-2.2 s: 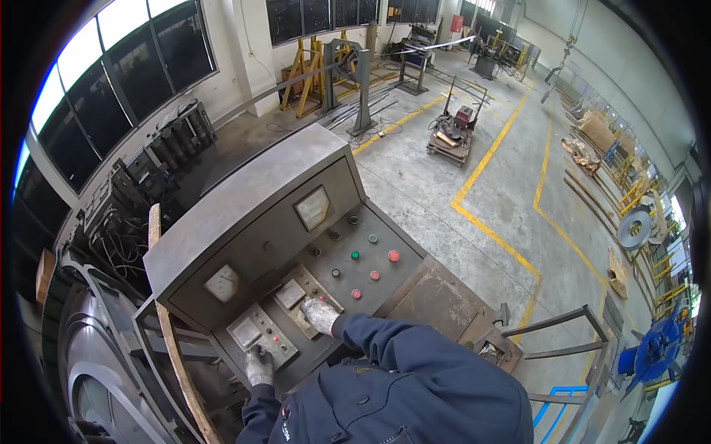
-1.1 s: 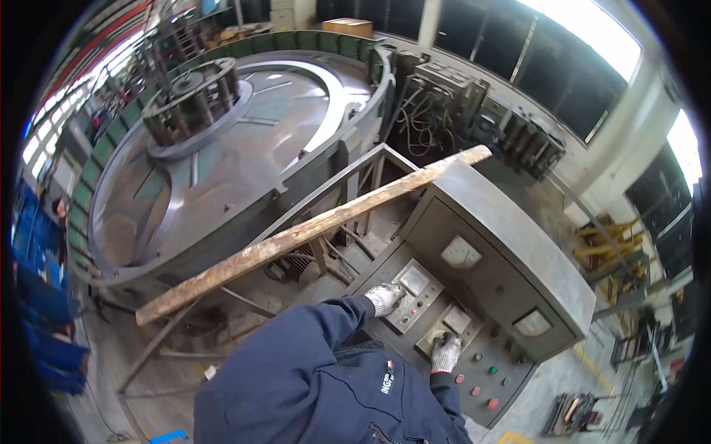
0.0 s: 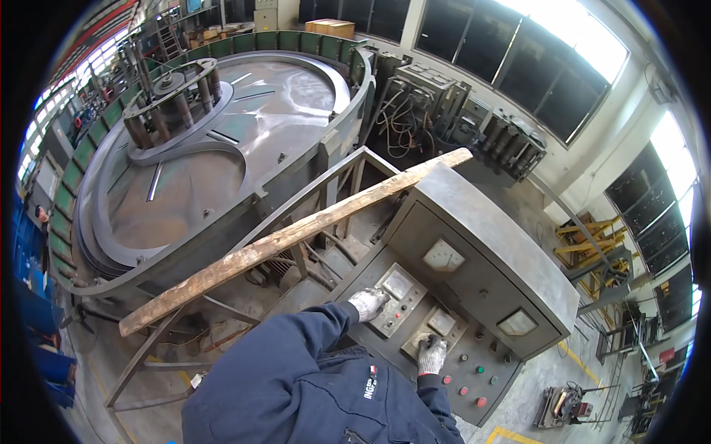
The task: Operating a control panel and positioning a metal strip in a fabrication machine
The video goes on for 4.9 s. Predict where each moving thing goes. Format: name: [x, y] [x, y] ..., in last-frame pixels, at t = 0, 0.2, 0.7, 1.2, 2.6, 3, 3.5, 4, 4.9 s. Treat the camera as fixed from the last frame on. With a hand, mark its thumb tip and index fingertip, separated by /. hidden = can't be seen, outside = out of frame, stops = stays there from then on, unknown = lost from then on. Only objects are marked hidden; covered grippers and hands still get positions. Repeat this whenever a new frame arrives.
right hand: [424, 341]/[431, 338] [425, 342]/[431, 339] [423, 343]/[430, 339] [417, 336]/[417, 334] [424, 341]/[431, 338] [431, 341]/[438, 338] [433, 345]/[441, 341] [429, 345]/[436, 342] [421, 340]/[423, 337]

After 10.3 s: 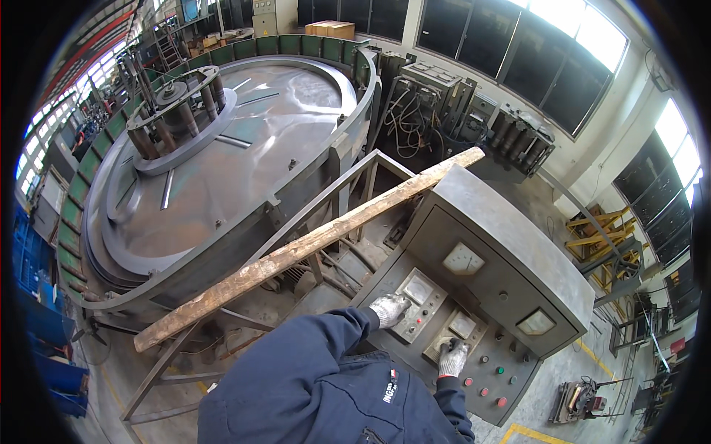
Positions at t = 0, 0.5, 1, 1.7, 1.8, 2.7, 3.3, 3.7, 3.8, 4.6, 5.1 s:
black rotary control knob: [454, 344] [455, 343] [453, 344] [452, 344] [452, 343] [451, 346] [443, 335] stops
right hand: [446, 345]/[453, 342] [447, 345]/[453, 342] [446, 345]/[453, 343] [443, 344]/[450, 341] [443, 344]/[450, 341] [444, 348]/[446, 344] [436, 338]/[439, 337] stops

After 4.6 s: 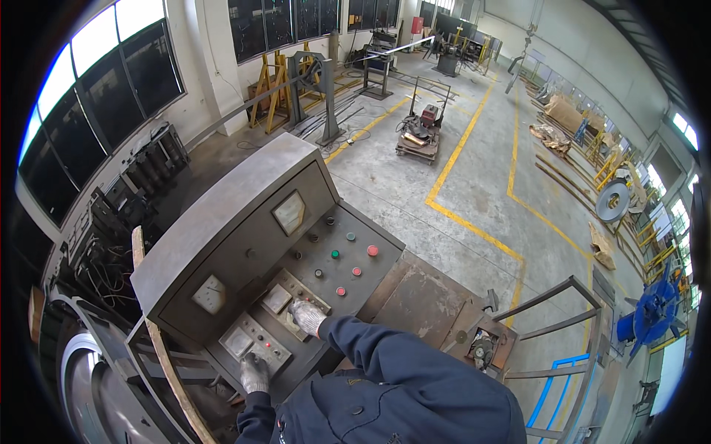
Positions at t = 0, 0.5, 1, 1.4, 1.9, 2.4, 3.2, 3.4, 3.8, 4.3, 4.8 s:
black rotary control knob: [292, 310] [294, 308] [290, 311] [289, 312] [292, 311] [304, 304] stops

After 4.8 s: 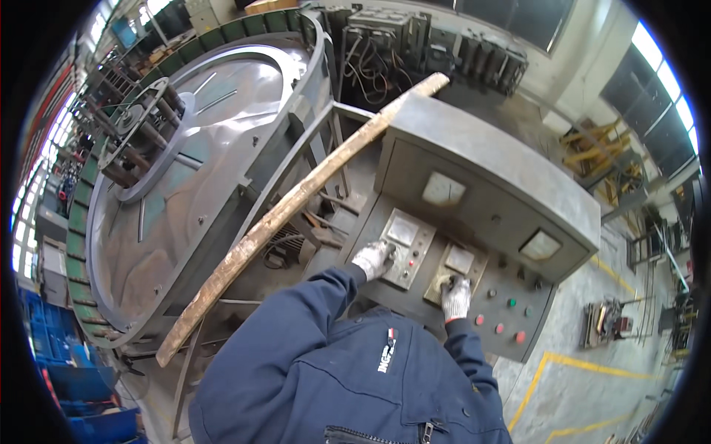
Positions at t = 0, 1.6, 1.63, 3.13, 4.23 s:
black rotary control knob: [454, 283] [456, 284] [458, 286] [445, 272] [443, 272]

